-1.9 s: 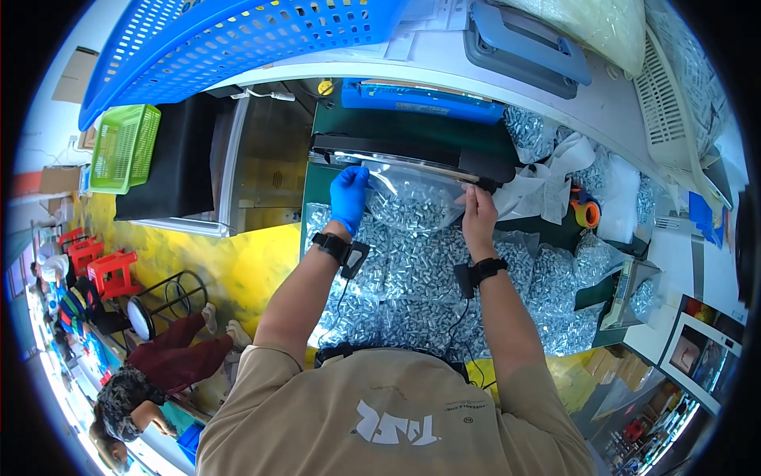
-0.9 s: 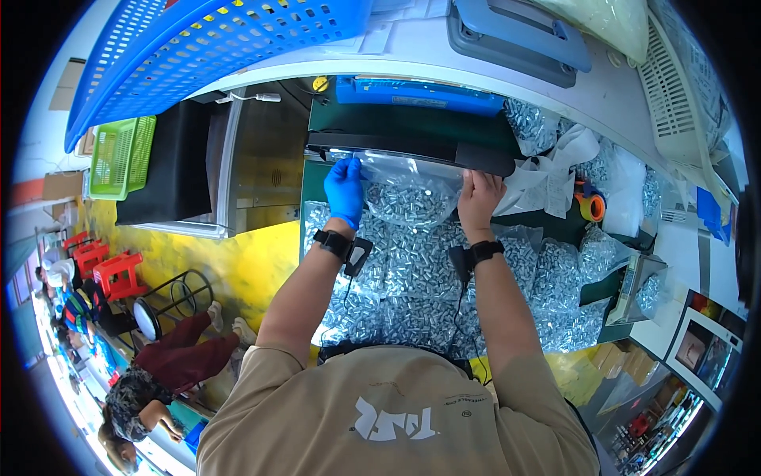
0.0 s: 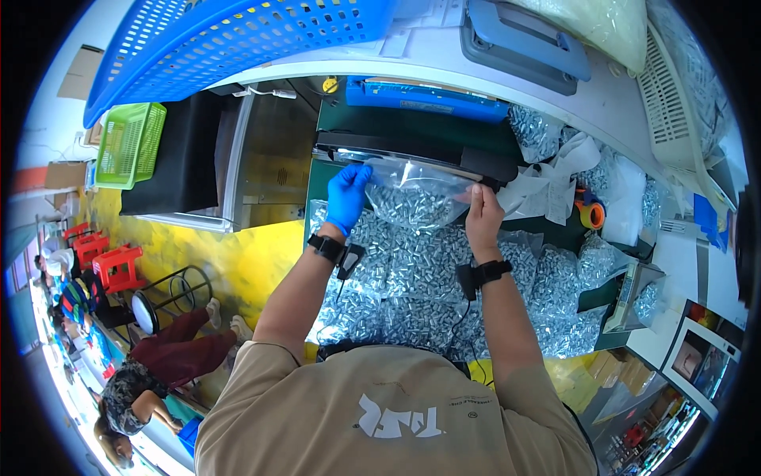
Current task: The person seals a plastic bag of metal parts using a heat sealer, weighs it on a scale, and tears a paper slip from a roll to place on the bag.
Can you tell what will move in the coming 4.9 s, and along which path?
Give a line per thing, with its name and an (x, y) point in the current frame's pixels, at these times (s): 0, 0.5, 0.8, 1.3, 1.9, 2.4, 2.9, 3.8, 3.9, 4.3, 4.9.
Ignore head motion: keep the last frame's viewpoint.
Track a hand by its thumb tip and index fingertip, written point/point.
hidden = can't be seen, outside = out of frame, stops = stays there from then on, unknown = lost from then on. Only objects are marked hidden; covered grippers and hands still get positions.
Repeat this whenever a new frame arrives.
left hand: (370, 172)/(373, 175) (368, 162)/(372, 165) (370, 161)/(375, 165) (368, 167)/(373, 170) (367, 174)/(370, 176) (376, 159)/(376, 158) (370, 156)/(369, 156) (348, 156)/(350, 161) (345, 155)/(346, 158) (419, 128)/(413, 125) (423, 132)/(411, 136)
right hand: (478, 189)/(472, 191) (472, 179)/(463, 184) (474, 178)/(468, 183) (475, 183)/(462, 189) (477, 194)/(469, 199) (472, 177)/(471, 177) (472, 179)/(476, 178) (466, 179)/(478, 164) (466, 179)/(478, 164) (476, 179)/(479, 162) (501, 222)/(496, 213)

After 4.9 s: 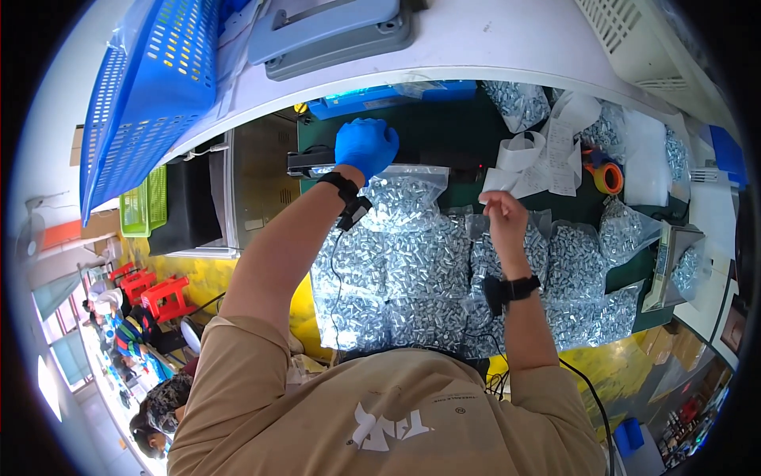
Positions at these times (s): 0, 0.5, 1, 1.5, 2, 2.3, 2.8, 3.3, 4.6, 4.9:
clear bag of metal parts: (403, 198) (403, 198) (403, 198) (403, 198) (403, 198) (403, 198) (397, 197) (390, 200) (389, 215) (458, 270)
left hand: (389, 130)/(380, 137) (387, 129)/(378, 136) (387, 125)/(381, 130) (348, 230)/(350, 220) (346, 272)/(349, 264) (354, 264)/(359, 256) (352, 263)/(356, 255) (360, 258)/(365, 250) (389, 243)/(379, 218) (447, 293)/(441, 268)
right hand: (495, 205)/(486, 197) (505, 257)/(500, 253) (505, 295)/(500, 293) (524, 296)/(520, 293) (479, 207)/(476, 203) (480, 165)/(479, 159) (456, 158)/(461, 148) (451, 172)/(455, 168) (414, 235)/(433, 208) (478, 286)/(498, 265)

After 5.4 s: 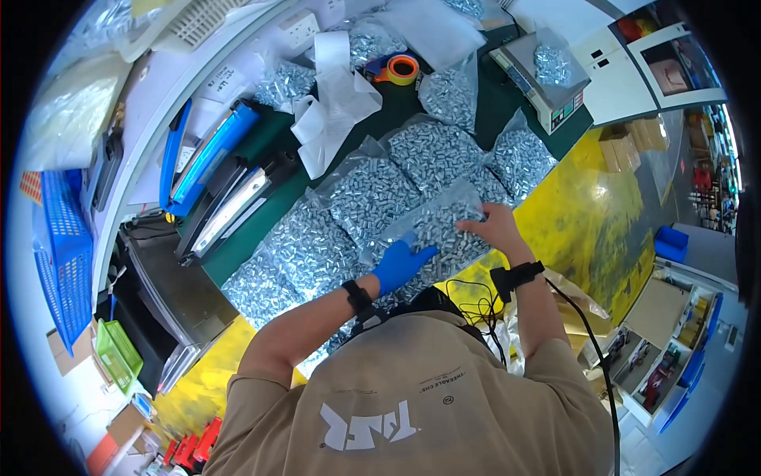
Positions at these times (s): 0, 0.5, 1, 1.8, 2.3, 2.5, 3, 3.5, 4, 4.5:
clear bag of metal parts: (434, 234) (412, 251) stops
clear bag of metal parts: (451, 95) (451, 95) (451, 95) (445, 97) (310, 231) (247, 265) (240, 240) (242, 234) (247, 233) (259, 232)
left hand: (435, 250)/(421, 239) (429, 232)/(428, 229) (303, 299)/(306, 293) (300, 328)/(299, 322) (305, 319)/(304, 310) (288, 317)/(287, 307) (241, 294)/(236, 285) (214, 252)/(212, 250) (229, 260)/(221, 251) (232, 255)/(232, 248)
right hand: (460, 227)/(476, 218) (489, 160)/(503, 156) (478, 100)/(481, 93) (464, 95)/(480, 100) (331, 201)/(356, 196) (265, 244)/(279, 237) (267, 232)/(275, 226) (261, 209)/(265, 204) (279, 204)/(266, 192) (283, 190)/(285, 195)

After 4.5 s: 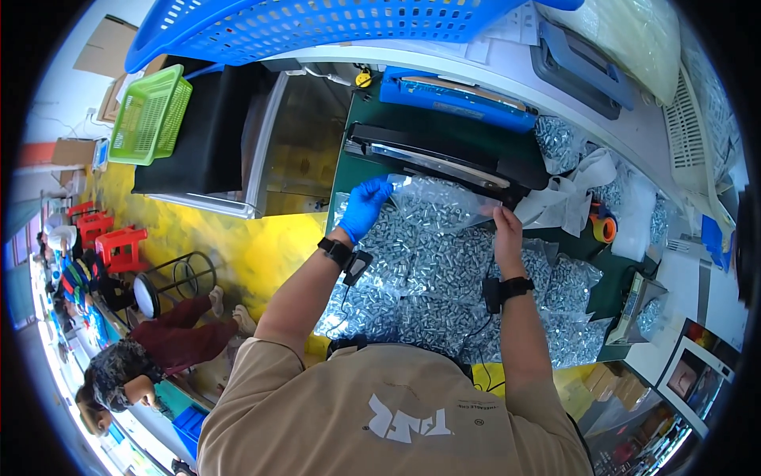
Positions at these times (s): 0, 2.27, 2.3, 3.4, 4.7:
clear bag of metal parts: (438, 206) (439, 199) (439, 200) (443, 190) (443, 190)
black heat sealer: (442, 159) (442, 159) (442, 159) (459, 160) (436, 161)
left hand: (394, 190)/(399, 184) (402, 149)/(399, 157) (397, 148)/(395, 158) (443, 131)/(433, 130) (453, 135)/(442, 139)
right hand: (495, 210)/(486, 211) (498, 178)/(503, 174) (494, 177)/(501, 172) (510, 171)/(500, 155) (445, 197)/(390, 142)

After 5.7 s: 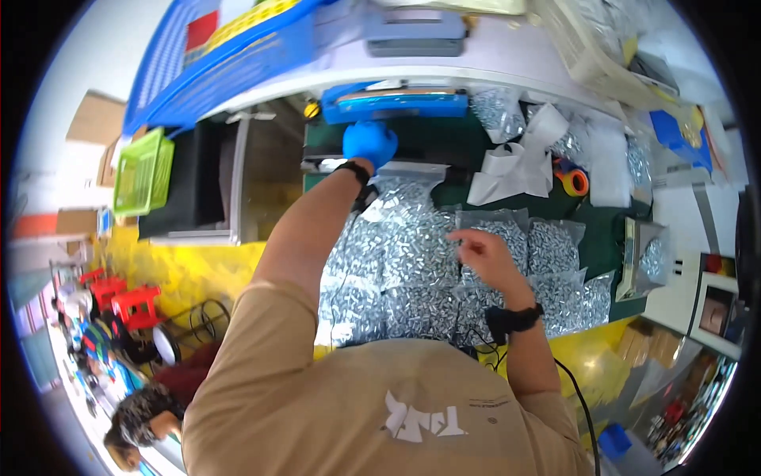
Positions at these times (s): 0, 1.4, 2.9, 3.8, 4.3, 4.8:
clear bag of metal parts: (402, 193) (402, 193) (402, 193) (387, 206) stops
green plastic basket: (143, 174) (143, 102) (125, 181) stops
left hand: (387, 135)/(380, 140) (187, 103)/(196, 105) (377, 300)/(377, 296) (374, 285)/(373, 283) (364, 252)/(361, 246) (382, 231)/(369, 197)
right hand: (465, 252)/(456, 237) (542, 269)/(537, 265) (511, 226)/(509, 225) (435, 181)/(439, 176) (439, 219)/(450, 199) (396, 227)/(411, 200)

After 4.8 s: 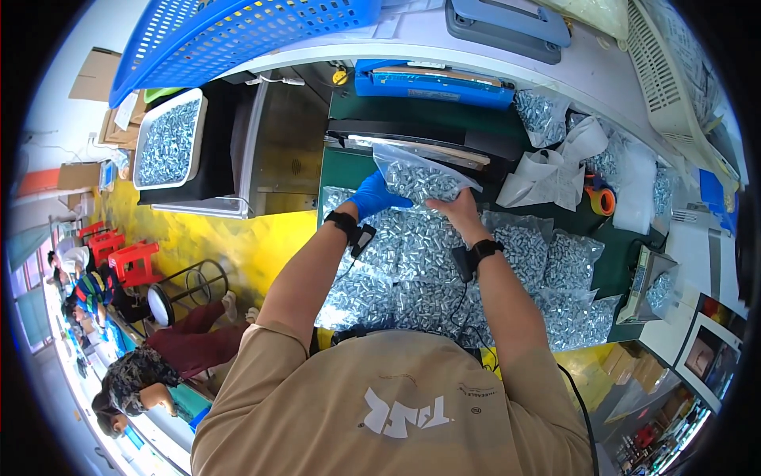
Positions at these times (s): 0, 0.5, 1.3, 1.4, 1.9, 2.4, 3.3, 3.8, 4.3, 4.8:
clear bag of metal parts: (422, 177) (441, 243) (438, 240) (439, 240) (500, 255) (608, 268) stops
left hand: (412, 202)/(406, 168) (425, 253)/(410, 237) (423, 247)/(400, 245) (424, 246)/(402, 247) (472, 264)/(456, 261) (572, 298)/(575, 292) (402, 282)/(407, 274) (386, 305)/(389, 298) (388, 341)/(380, 342) (400, 347)/(404, 341)
right hand: (428, 201)/(445, 179) (453, 252)/(469, 242) (461, 244)/(479, 250) (462, 241)/(480, 246) (521, 253)/(528, 252) (623, 272)/(628, 268) (586, 273)/(602, 258) (557, 342)/(570, 329) (523, 394)/(524, 389) (533, 393)/(535, 386)

